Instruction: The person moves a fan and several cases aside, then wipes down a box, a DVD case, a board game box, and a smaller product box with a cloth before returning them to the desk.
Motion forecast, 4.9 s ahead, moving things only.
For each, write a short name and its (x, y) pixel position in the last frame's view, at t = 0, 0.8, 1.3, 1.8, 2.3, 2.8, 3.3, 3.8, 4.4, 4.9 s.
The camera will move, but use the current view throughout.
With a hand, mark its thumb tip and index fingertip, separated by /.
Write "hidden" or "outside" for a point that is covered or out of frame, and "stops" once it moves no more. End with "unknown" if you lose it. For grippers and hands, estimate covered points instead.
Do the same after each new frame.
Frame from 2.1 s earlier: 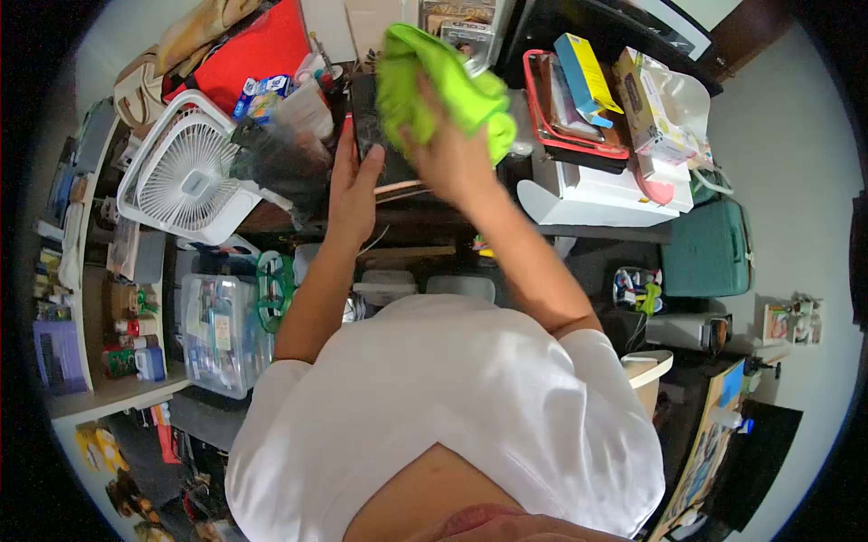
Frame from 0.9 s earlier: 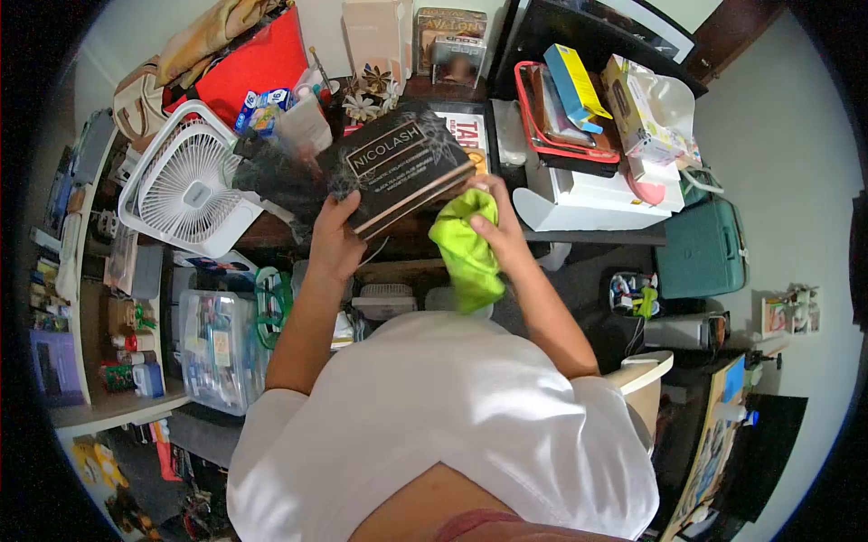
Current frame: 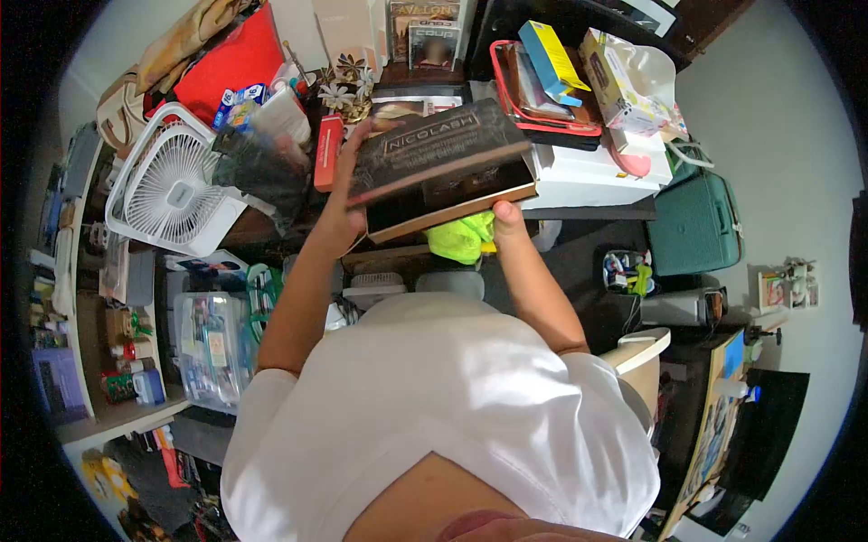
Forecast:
lime green cloth: (461, 238) (479, 233) (509, 209) (520, 214) (463, 142) (485, 104) (446, 199) (450, 350) (572, 293) (620, 235)
black Nicolash eyelash box: (442, 168) (444, 164) (482, 136) (489, 138) (403, 136) (398, 175) (357, 147) (329, 150) (387, 103) (428, 117)
left hand: (378, 225)/(366, 122) (354, 127)/(382, 118) (359, 101)/(397, 94) (404, 138)/(403, 109) (396, 170)/(422, 154) (391, 219)/(411, 172) (333, 203)/(361, 153) (304, 189)/(323, 164) (350, 151)/(349, 102) (432, 142)/(452, 115)
right hand: (506, 220)/(505, 124) (512, 193)/(493, 165) (588, 166)/(547, 144) (552, 150)/(533, 137) (434, 178)/(441, 124) (428, 150)/(414, 94) (425, 263)/(410, 234) (445, 425)/(457, 455) (584, 309)/(610, 260) (624, 230)/(627, 197)

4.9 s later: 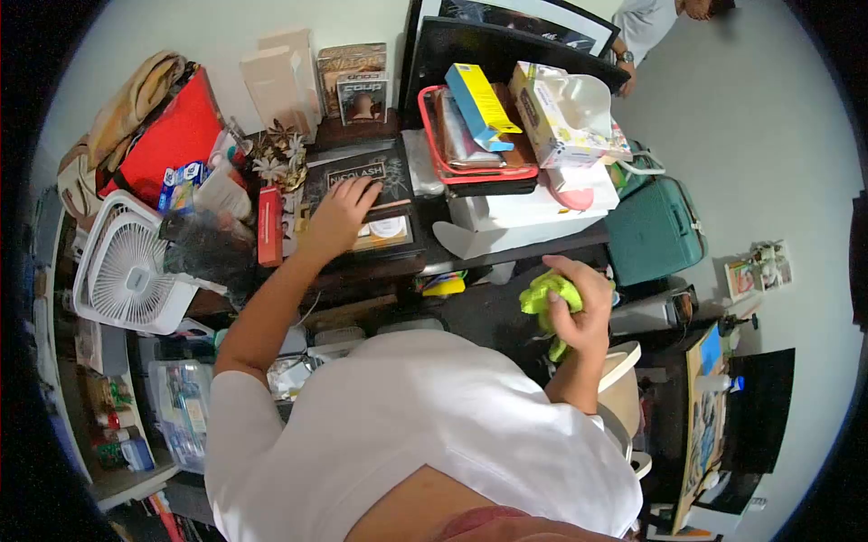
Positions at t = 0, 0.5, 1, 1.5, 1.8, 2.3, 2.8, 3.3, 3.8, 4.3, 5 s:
lime green cloth: (549, 302) (595, 306) (617, 304) (648, 231) (521, 117) (394, 172) (376, 222) (378, 228) (421, 270) (418, 311) (389, 290)
silver Coup game box: (362, 100) (362, 100) (367, 95) (361, 66) (392, 123) (333, 182) (304, 166) (250, 181) (331, 218) (341, 213) (320, 232)
left hand: (361, 214)/(377, 184) (369, 217)/(381, 181) (358, 98)/(359, 69) (355, 66)/(334, 33) (387, 126)/(357, 83) (355, 198)/(315, 160) (265, 165)/(253, 151) (188, 174)/(202, 154) (258, 178)/(289, 155) (273, 173)/(299, 155) (276, 228)/(289, 183)
right hand: (553, 296)/(555, 262) (603, 284)/(605, 264) (628, 285)/(630, 270) (659, 229)/(693, 217) (497, 134)/(529, 94) (386, 162)/(374, 129) (332, 243)/(311, 200) (405, 201)/(392, 172) (375, 195)/(327, 208) (408, 237)/(358, 237) (396, 349)/(357, 291)

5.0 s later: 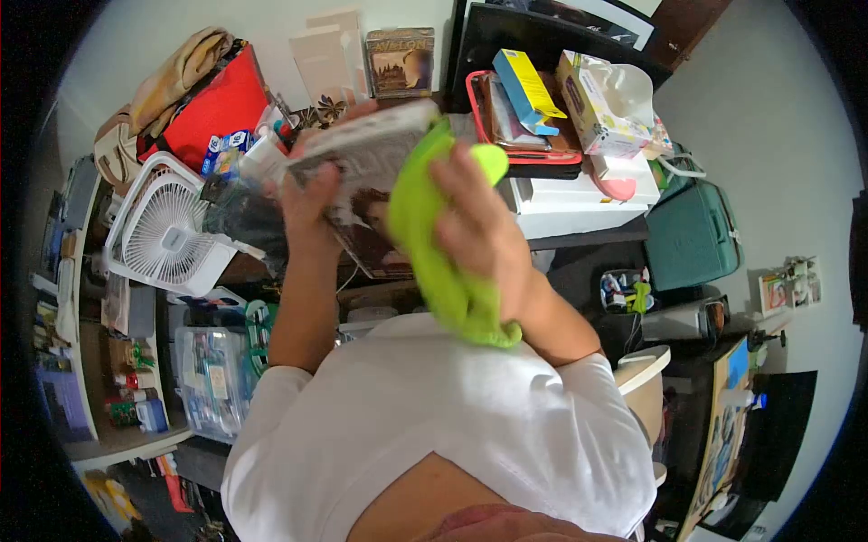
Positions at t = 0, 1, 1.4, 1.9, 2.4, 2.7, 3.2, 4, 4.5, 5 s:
lime green cloth: (437, 230) (548, 268) (553, 279) (550, 278) (548, 277) (541, 275) (532, 276) (445, 193) (449, 261) (468, 260)
silver Coup game box: (369, 183) (534, 173) (543, 188) (535, 189) (534, 185) (530, 181) (508, 185) (421, 128) (428, 172) (455, 179)
left hand: (328, 168)/(343, 132) (332, 200)/(369, 78) (326, 193)/(354, 70) (335, 178)/(359, 60) (333, 173)/(352, 55) (315, 184)/(334, 59) unknown
right hand: (437, 295)/(405, 226) (538, 216)/(552, 202) (539, 237)/(553, 219) (535, 233)/(547, 219) (535, 232)/(547, 211) (537, 226)/(551, 206) (514, 229)/(526, 207) (404, 206)/(433, 123) (499, 168)/(453, 157) (511, 181)/(454, 159)

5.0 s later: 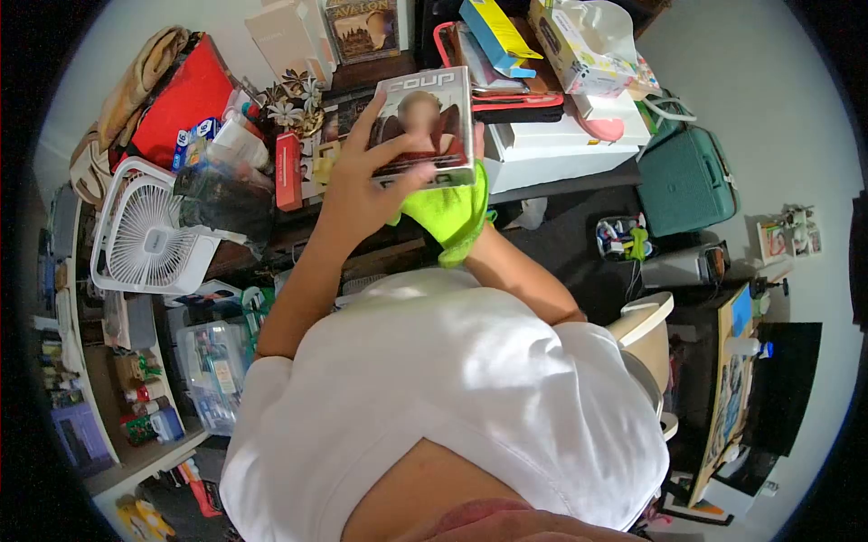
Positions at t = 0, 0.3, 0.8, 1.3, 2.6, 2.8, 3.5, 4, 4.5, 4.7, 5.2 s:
lime green cloth: (448, 211) (450, 220) (445, 216) (444, 213) (467, 127) (435, 132) (519, 187) (478, 153) (434, 69) (430, 82) (414, 78)
black Nicolash eyelash box: (355, 115) (355, 115) (355, 115) (355, 115) (355, 115) (355, 115) (355, 115) (368, 106) (367, 93) (366, 107) (373, 115)
silver Coup game box: (422, 126) (430, 126) (424, 123) (428, 103) (365, 135) (362, 121) (346, 132) (431, 67) (359, 38) (364, 68) (368, 72)
left hand: (425, 183)/(422, 126) (439, 187)/(426, 127) (431, 184)/(417, 119) (427, 169)/(416, 96) (337, 135)/(349, 127) (362, 155)/(357, 139) (320, 132)/(332, 132) (355, 123)/(328, 113) (341, 105)/(338, 101) (343, 106)/(341, 100) (356, 67)/(332, 50)
right hand: (485, 123)/(420, 106) (491, 126)/(429, 101) (488, 121)/(429, 96) (494, 121)/(439, 90) (522, 93)/(469, 80) (351, 191)/(352, 140) (532, 135)/(510, 149) (464, 90)/(480, 73) (398, 21)/(399, 25) (390, 43)/(391, 51) (384, 45)/(399, 31)

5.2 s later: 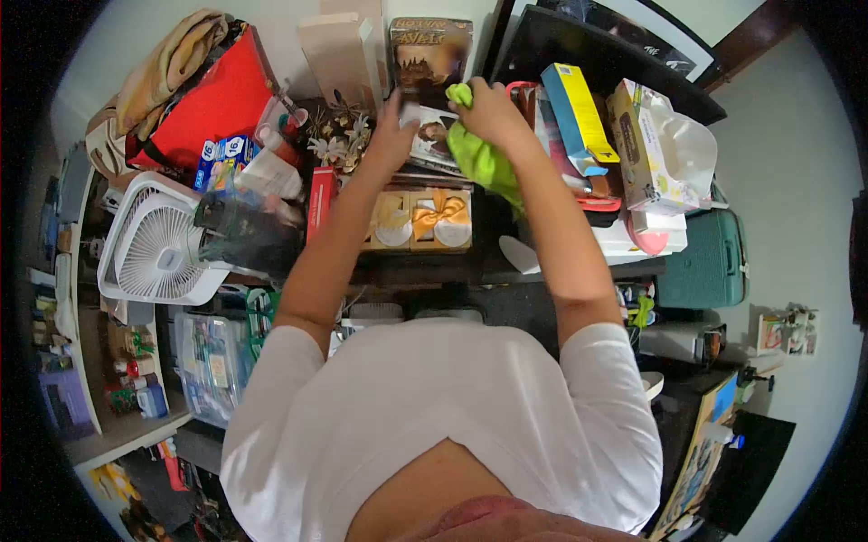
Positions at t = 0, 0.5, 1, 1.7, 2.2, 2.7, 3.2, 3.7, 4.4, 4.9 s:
lime green cloth: (480, 154) (587, 279) (544, 280) (456, 187) (486, 192) (480, 332) (415, 294) (388, 337) (343, 303) (378, 331)
brown Avalon board game box: (430, 54) (443, 52) (448, 26) (328, 252) (338, 353) (350, 441) (298, 256) (281, 310) (345, 321) (304, 336)
left hand: (418, 122)/(394, 91) (422, 47)/(426, 18) (425, 28)/(387, 3) (353, 208)/(318, 188) (352, 303)/(297, 260) (321, 394)/(293, 367) (369, 302)/(339, 262) (280, 359)/(312, 264) (295, 315)/(314, 261) (269, 376)/(264, 285)
right hand: (456, 106)/(475, 91) (657, 230)/(631, 220) (593, 250)/(557, 248) (374, 241)/(337, 191) (470, 203)/(472, 193) (474, 361)/(466, 301) (406, 338)/(399, 298) (367, 383)/(323, 348) (325, 314)/(258, 267) (415, 321)/(416, 214)

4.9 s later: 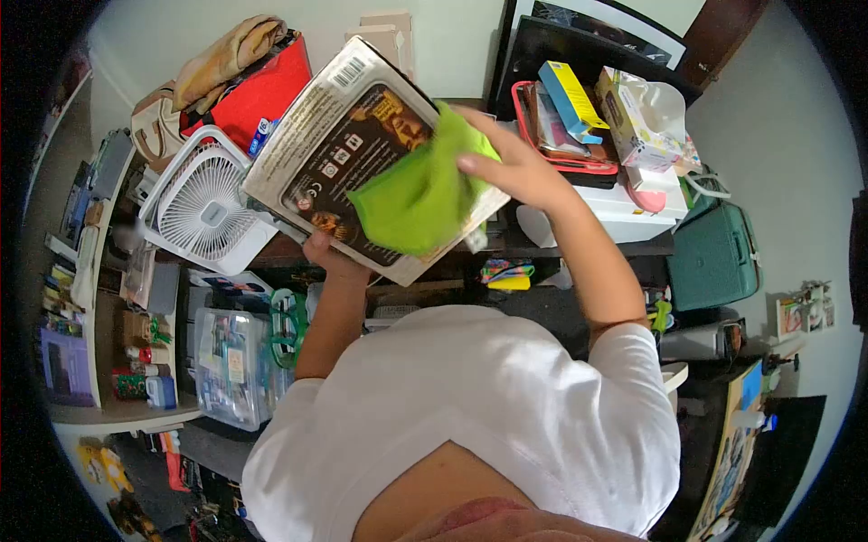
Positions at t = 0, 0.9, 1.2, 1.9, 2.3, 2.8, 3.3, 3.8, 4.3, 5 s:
lime green cloth: (423, 192) (517, 184) (414, 218) (483, 193) (606, 221) (657, 248) (653, 243) (648, 238) (640, 248) (645, 255)
silver Coup game box: (463, 121) (463, 121) (463, 121) (463, 121) (463, 121) (463, 121) (463, 121) (463, 124) (459, 126) (462, 67)
brown Avalon board game box: (373, 160) (426, 219) (446, 199) (446, 180) (459, 42) (466, 48) (465, 62) stops
left hand: (319, 236)/(329, 169) (357, 239)/(372, 153) (371, 252)/(369, 183) (405, 211)/(374, 170) (403, 49)/outside (446, 41)/(465, 16) (444, 55)/(463, 30) (457, 110)/(419, 92) (448, 120)/(438, 120) (459, 71)/(464, 50)
right hand: (455, 166)/(454, 108) (522, 213)/(503, 162) (442, 257)/(402, 222) (502, 196)/(500, 188) (635, 221)/(630, 219) (681, 256)/(690, 254) (674, 246)/(681, 249) (673, 241)/(679, 242) (665, 251)/(668, 247) (666, 260)/(671, 258)

